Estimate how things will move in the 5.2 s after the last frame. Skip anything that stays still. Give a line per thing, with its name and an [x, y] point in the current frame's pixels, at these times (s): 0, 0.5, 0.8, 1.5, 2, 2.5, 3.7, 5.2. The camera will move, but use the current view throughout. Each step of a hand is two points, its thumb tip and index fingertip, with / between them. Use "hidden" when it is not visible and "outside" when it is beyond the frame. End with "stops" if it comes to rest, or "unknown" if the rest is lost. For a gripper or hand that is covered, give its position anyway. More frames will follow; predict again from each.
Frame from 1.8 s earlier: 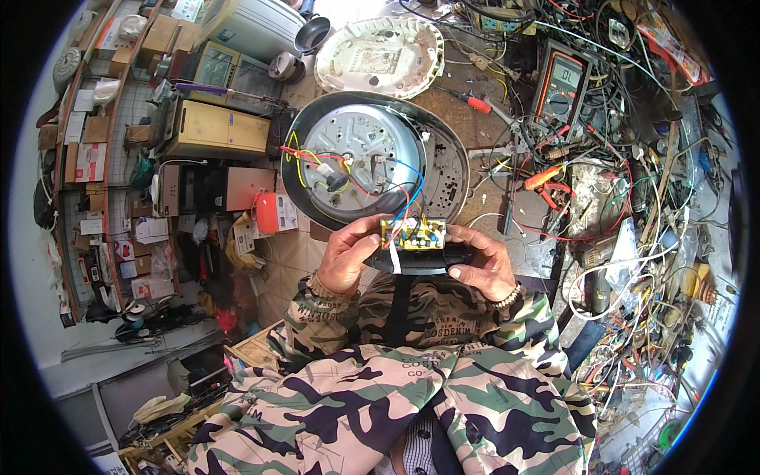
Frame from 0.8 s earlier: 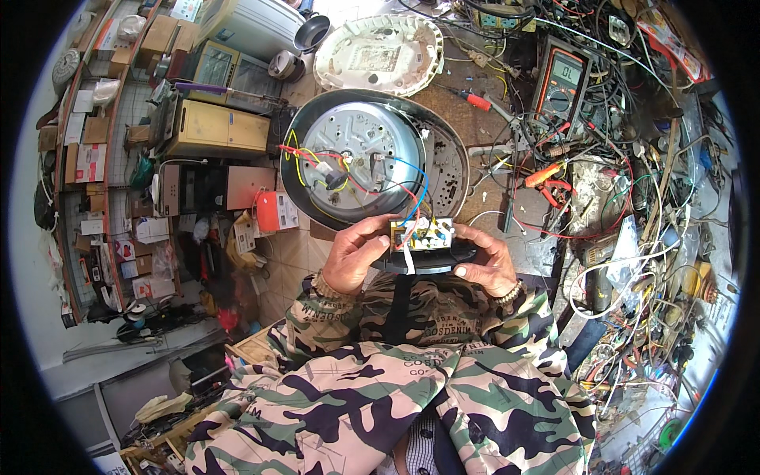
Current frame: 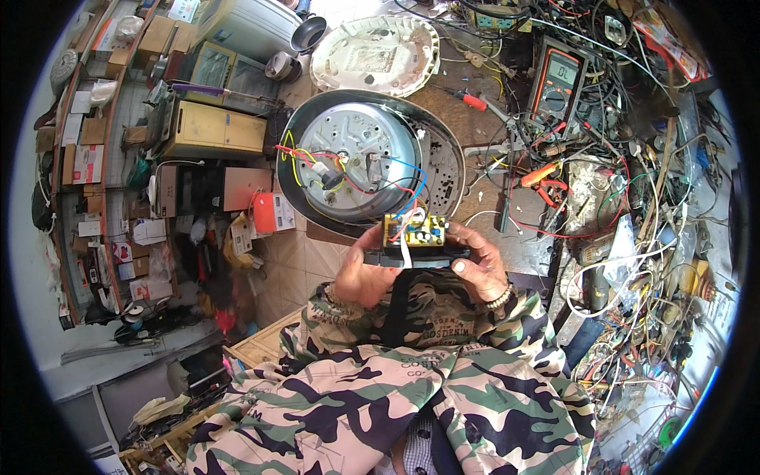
black control panel with yellow circuit board: [414, 239] [398, 240] [402, 239] [399, 236] [404, 229] [410, 225] [410, 227] [413, 239]
orange-handled screwdriver: [541, 173] [541, 173] [541, 173] [541, 173] [555, 232] [563, 322] [526, 317] [527, 207]
left hand: [370, 237]/[398, 213] [383, 264]/[395, 221] [384, 265]/[395, 222] [380, 262]/[395, 216] [389, 254]/[400, 212] [402, 250]/[402, 208] [402, 255]/[400, 209] [369, 238]/[407, 210]
right hand: [452, 266]/[448, 225] [458, 257]/[452, 229] [496, 215]/[519, 210] [517, 208]/[536, 194] [530, 184]/[549, 180] [579, 337]/[579, 319] [539, 333]/[543, 318] [522, 215]/[529, 202]

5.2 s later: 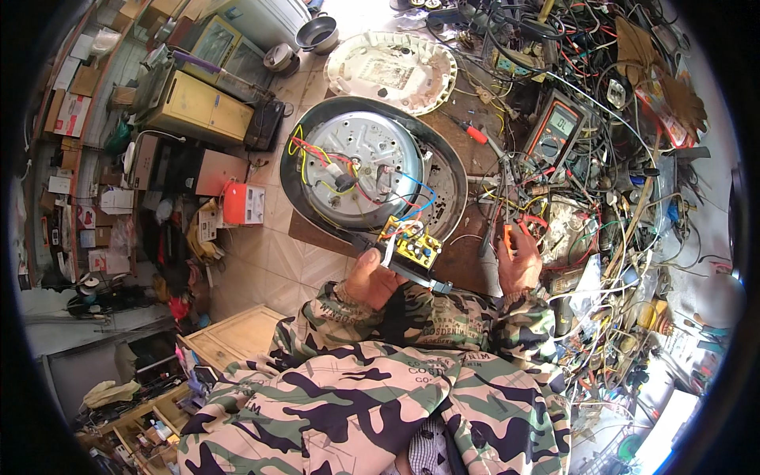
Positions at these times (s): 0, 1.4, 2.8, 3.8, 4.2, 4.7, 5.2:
black control panel with yellow circuit board: [408, 252] [395, 244] stops
orange-handled screwdriver: [509, 236] [494, 232] stops
left hand: [371, 246]/[403, 224] [381, 251]/[388, 234] [367, 244]/[393, 226] [389, 252]/[395, 231] [390, 252]/[392, 231] [375, 250]/[392, 227] [392, 257]/[397, 239]
right hand: [503, 243]/[511, 232] [418, 243]/[403, 224] [430, 235]/[423, 225] [423, 243]/[409, 216] [425, 242]/[419, 224] [431, 249]/[425, 236] [426, 252]/[419, 233]

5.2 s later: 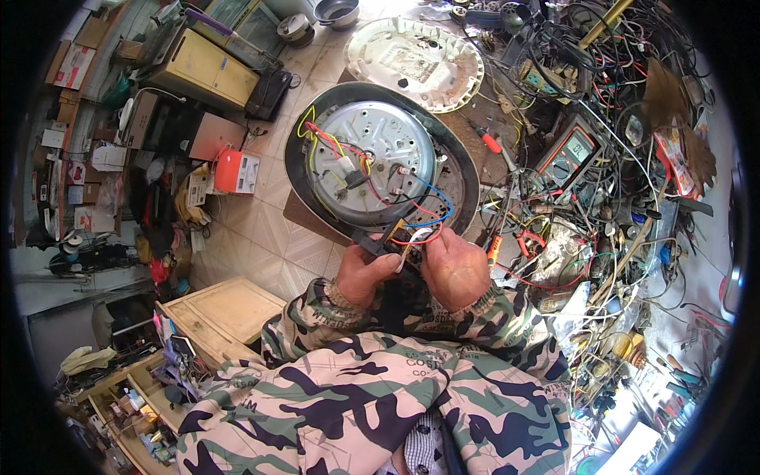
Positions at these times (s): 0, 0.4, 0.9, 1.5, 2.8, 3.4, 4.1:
left hand: [394, 257]/[400, 238] [380, 251]/[395, 230] [380, 252]/[401, 233] [371, 248]/[405, 235] [392, 262]/[408, 242] [389, 262]/[404, 249] [390, 267]/[403, 253]
right hand: [428, 256]/[424, 236] [451, 240]/[454, 231] [424, 272]/[424, 260] [439, 257]/[443, 250] [429, 259]/[426, 245] [433, 259]/[418, 240] [430, 260]/[418, 241]

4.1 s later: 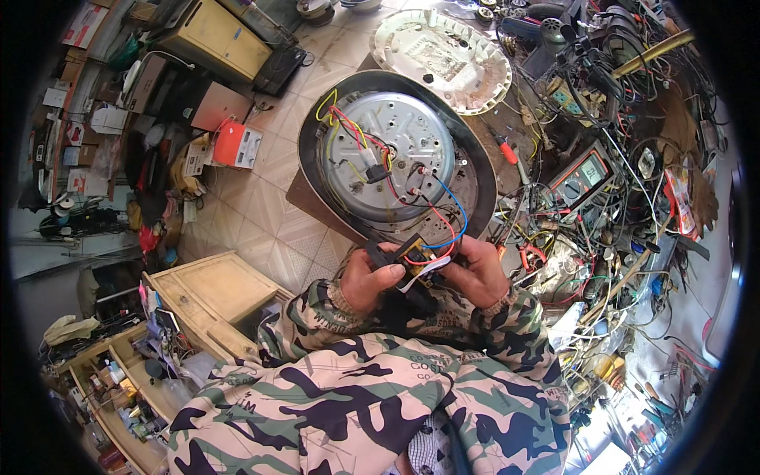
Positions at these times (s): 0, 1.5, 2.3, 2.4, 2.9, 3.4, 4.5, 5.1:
black control panel with yellow circuit board: [413, 261] [415, 269] [416, 270] [416, 271] [418, 268] [414, 267] [418, 282] [413, 270]
left hand: [398, 268]/[411, 255] [394, 276]/[417, 260] [396, 276]/[414, 261] [394, 277]/[415, 265] [401, 277]/[415, 259] [395, 269]/[414, 255] [395, 271]/[410, 264] [403, 283]/[402, 262]
right hand: [439, 266]/[429, 245] [446, 273]/[435, 256] [443, 271]/[434, 253] [445, 276]/[436, 259] [444, 265]/[437, 248] [444, 283]/[444, 266] [447, 283]/[458, 264] [446, 270]/[445, 253]

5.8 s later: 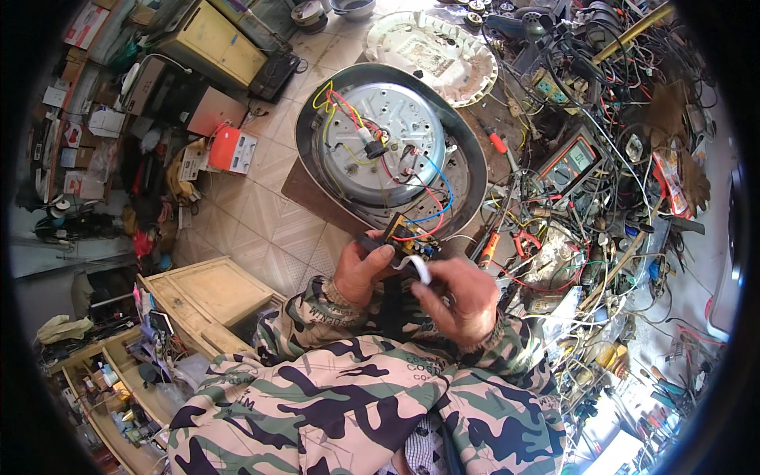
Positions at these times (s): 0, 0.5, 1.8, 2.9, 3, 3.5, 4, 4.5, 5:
black control panel with yellow circuit board: [406, 245] [411, 249] [413, 274] [419, 283] [421, 284] [422, 285] [419, 281] [392, 244] [386, 224]
left hand: [387, 246]/[396, 233] [400, 266]/[405, 234] [419, 302]/[436, 236] [419, 281]/[439, 251] [418, 277]/[439, 250] [414, 280]/[435, 253] [417, 282]/[432, 252] [365, 215]/[406, 198] [355, 187]/[412, 192]
right hand: [418, 289]/[428, 270] [429, 260]/[431, 252] [431, 269]/[432, 262] [439, 277]/[429, 263] [441, 274]/[436, 271] [442, 277]/[435, 271] [444, 275]/[438, 270] [490, 292]/[498, 293] [518, 246]/[526, 239]

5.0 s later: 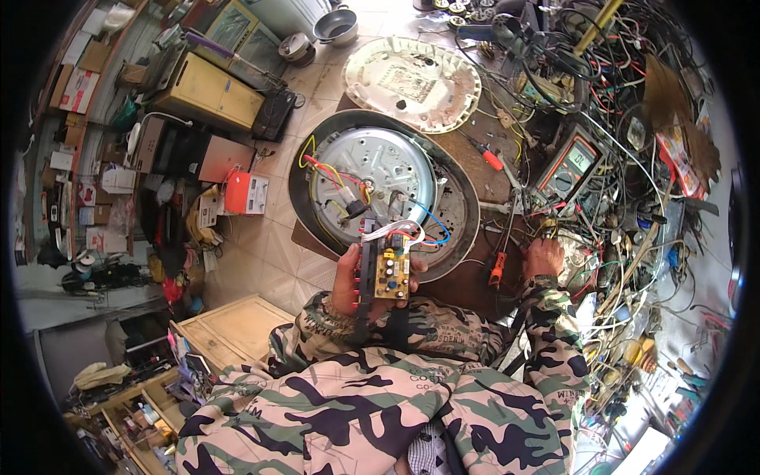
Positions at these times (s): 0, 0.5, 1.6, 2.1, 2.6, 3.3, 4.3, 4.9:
black control panel with yellow circuit board: [384, 267] [388, 261] [393, 273] [393, 275] [394, 273] [385, 252] [362, 229] [331, 238]
red-handled needle-nose pliers: [543, 250] [553, 244] [467, 271] [462, 269] [463, 266] [454, 274] [420, 276] [457, 282]
left hand: [348, 238]/[405, 233] [354, 233]/[409, 231] [363, 231]/[425, 247] [368, 231]/[425, 244] [372, 228]/[425, 241] [391, 291]/[413, 241] [349, 241]/[393, 210] [319, 252]/[353, 220]
right hand: [530, 255]/[537, 248] [548, 247]/[551, 244] [468, 284]/[476, 276] [467, 280]/[474, 269] [469, 275]/[477, 266] [456, 281]/[459, 251] [414, 282]/[421, 272] [448, 292]/[455, 286]

